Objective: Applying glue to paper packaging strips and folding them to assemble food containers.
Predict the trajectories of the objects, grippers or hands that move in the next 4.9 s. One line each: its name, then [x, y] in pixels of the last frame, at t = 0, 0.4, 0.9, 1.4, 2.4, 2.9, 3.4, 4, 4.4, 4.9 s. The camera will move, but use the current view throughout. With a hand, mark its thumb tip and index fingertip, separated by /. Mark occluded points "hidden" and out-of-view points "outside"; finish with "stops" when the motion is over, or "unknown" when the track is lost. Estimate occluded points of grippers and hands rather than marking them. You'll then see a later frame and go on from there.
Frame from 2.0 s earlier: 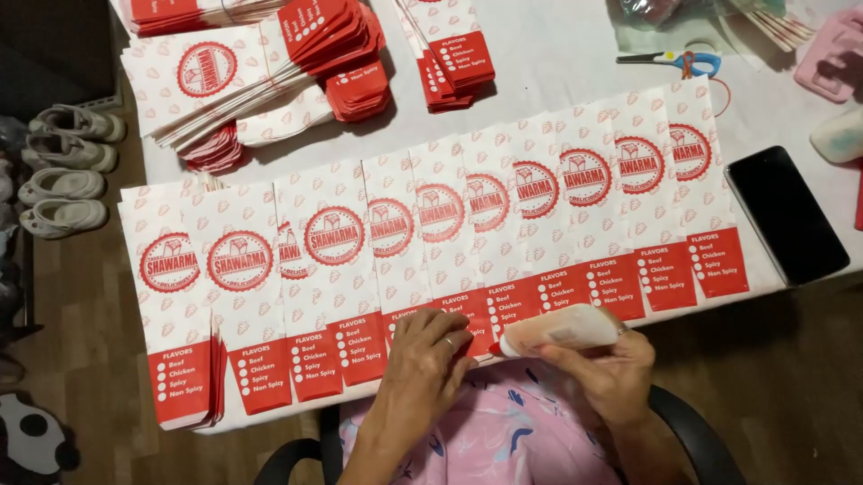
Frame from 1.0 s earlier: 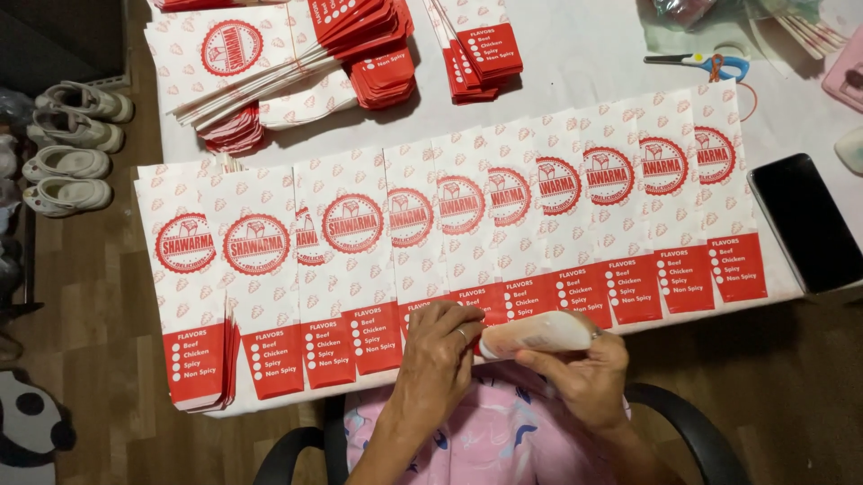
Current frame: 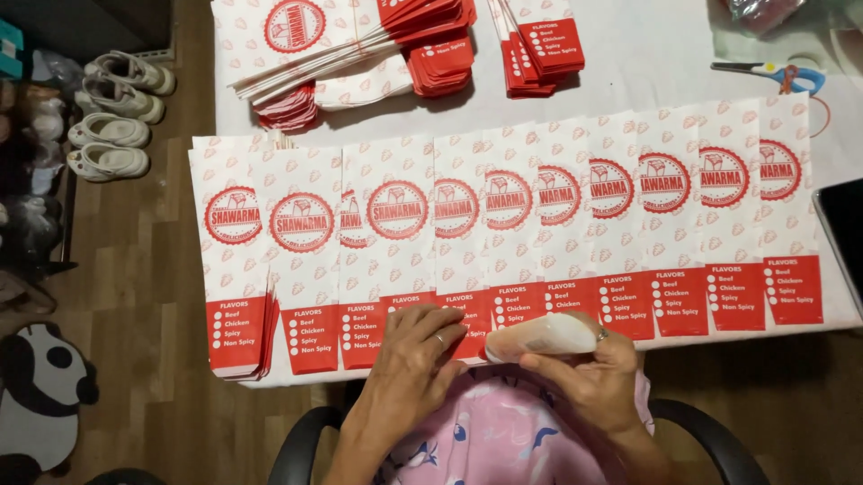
white glue bottle with red nozzle: [542, 337] [526, 339] [537, 343] [575, 340] [475, 339] [471, 340] [522, 331] [434, 337] [437, 336] [416, 340]
left hand: [464, 361]/[464, 325] [470, 367]/[462, 327] [462, 345]/[464, 326] [437, 346]/[464, 328] [415, 369]/[409, 339] [394, 347]/[408, 340] [385, 361]/[409, 339] [349, 361]/[352, 352] [358, 367]/[359, 343] [362, 375]/[359, 341]
right hand: [520, 356]/[535, 342] [505, 359]/[518, 344] [518, 361]/[535, 345] [555, 355]/[558, 343] [457, 358]/[484, 345] [454, 362]/[467, 341] [508, 346]/[520, 337] [418, 363]/[432, 344] [423, 359]/[431, 341] [403, 365]/[419, 340]

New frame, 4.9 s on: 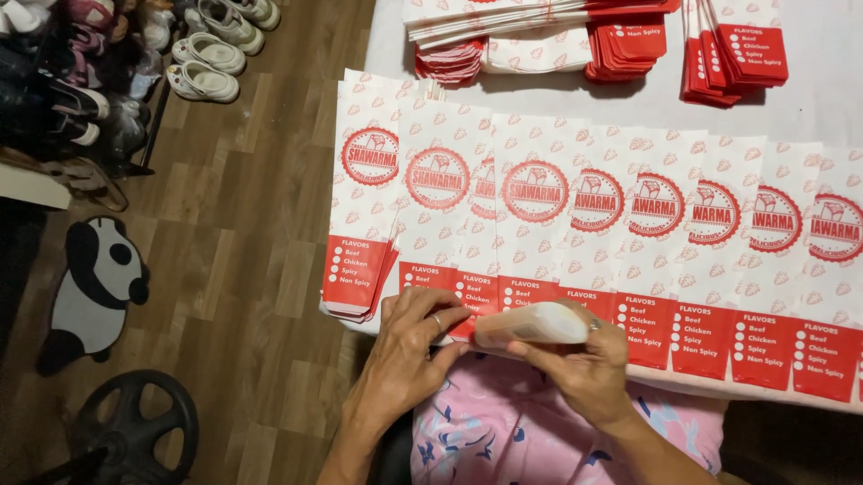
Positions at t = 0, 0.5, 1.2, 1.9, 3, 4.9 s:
white glue bottle with red nozzle: [531, 326] [534, 329] [568, 326] [449, 310] [519, 314] [862, 47]
left hand: [467, 346]/[471, 312] [463, 326]/[471, 311] [414, 310]/[418, 301] [403, 340]/[408, 309] [388, 324]/[407, 304] unknown
right hand: [513, 347]/[535, 327] [516, 348]/[538, 330] [554, 343]/[574, 325] [434, 330]/[459, 315] [501, 334]/[515, 320] outside

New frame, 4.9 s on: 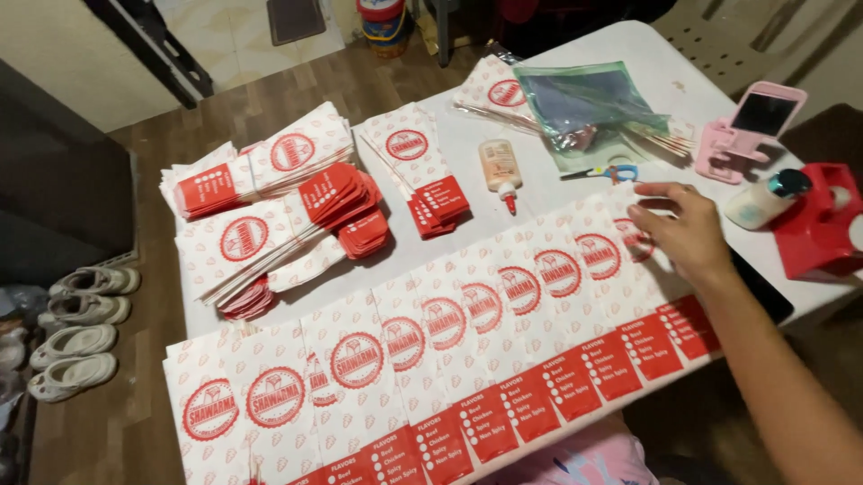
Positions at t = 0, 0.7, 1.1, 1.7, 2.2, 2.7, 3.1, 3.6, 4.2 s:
right hand: [632, 211]/[637, 193] [744, 356]/[748, 334] [727, 364]/[719, 335] [747, 363]/[734, 345] [742, 357]/[732, 346] [721, 348]/[741, 324] [738, 340]/[740, 328] [715, 345]/[734, 326] [702, 383]/[696, 359]

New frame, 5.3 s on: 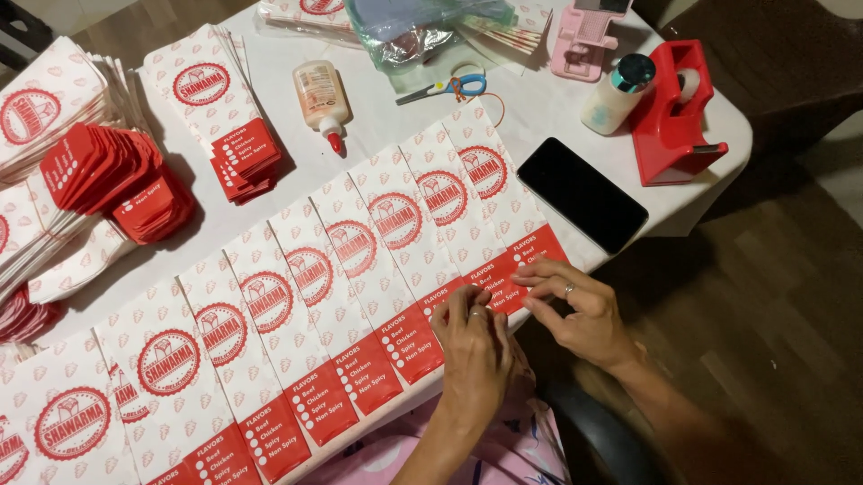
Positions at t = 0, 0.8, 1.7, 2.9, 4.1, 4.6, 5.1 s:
left hand: [497, 313]/[495, 312] [512, 308]/[495, 298] [491, 320]/[496, 303] [458, 366]/[454, 349] [465, 332]/[445, 332] [440, 352]/[443, 339] [405, 391]/[397, 371]
right hand: [526, 297]/[526, 298] [528, 287]/[524, 286] [523, 289]/[516, 286] [497, 340]/[482, 331] [477, 320]/[473, 311] [476, 320]/[472, 307] [434, 376]/[413, 357]

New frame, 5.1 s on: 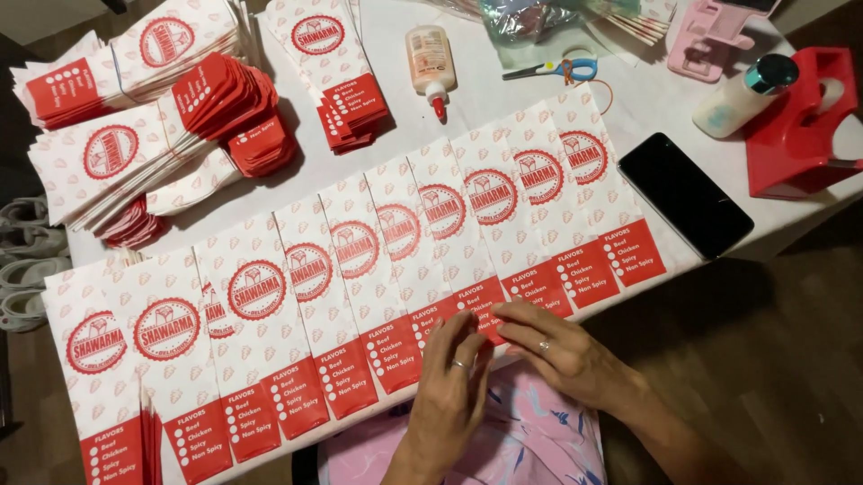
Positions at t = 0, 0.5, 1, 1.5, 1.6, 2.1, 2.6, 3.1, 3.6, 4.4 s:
left hand: [488, 355]/[484, 334] [484, 364]/[485, 345] [483, 341]/[478, 335] [469, 346]/[475, 336] [493, 338]/[478, 332] [474, 343]/[475, 329] [427, 377]/[423, 358] [434, 384]/[432, 364] [426, 376]/[432, 366] [420, 359]/[423, 348]
right hand: [514, 347]/[497, 324] [529, 346]/[512, 332] [510, 331]/[512, 328] [517, 325]/[504, 314] [516, 327]/[505, 315] [498, 330]/[504, 311] [478, 355]/[465, 336] [473, 368]/[460, 352] [473, 359]/[461, 351] [462, 342]/[454, 338]

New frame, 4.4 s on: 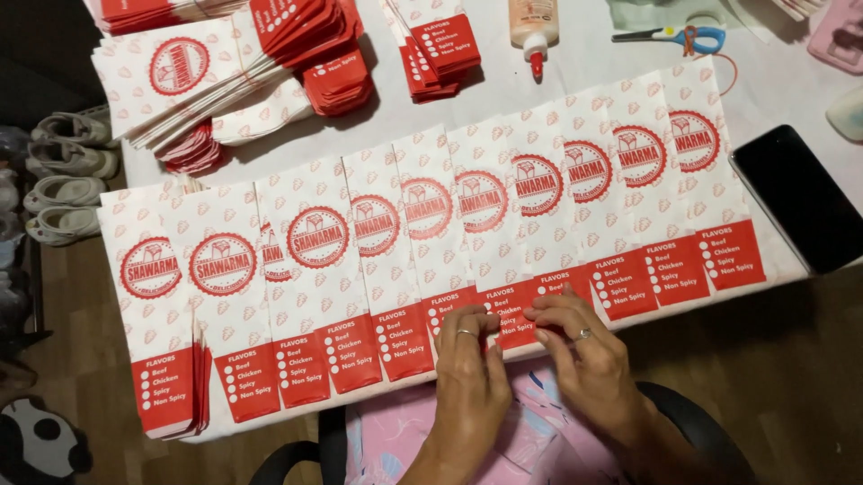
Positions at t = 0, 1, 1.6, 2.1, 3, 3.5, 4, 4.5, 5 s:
left hand: [493, 338]/[496, 326] [485, 369]/[489, 358] [443, 381]/[447, 363] [445, 369]/[447, 363] [454, 358]/[442, 344] [437, 358]/[437, 343] [457, 351]/[439, 337] [405, 391]/[405, 381] [389, 400]/[386, 381]
right hand: [543, 327]/[534, 321] [549, 330]/[532, 321] [492, 372]/[478, 353] [487, 362]/[479, 351] [479, 346]/[470, 331] [465, 347]/[469, 330] [485, 343]/[475, 330] [447, 363]/[439, 346] [428, 385]/[419, 368]

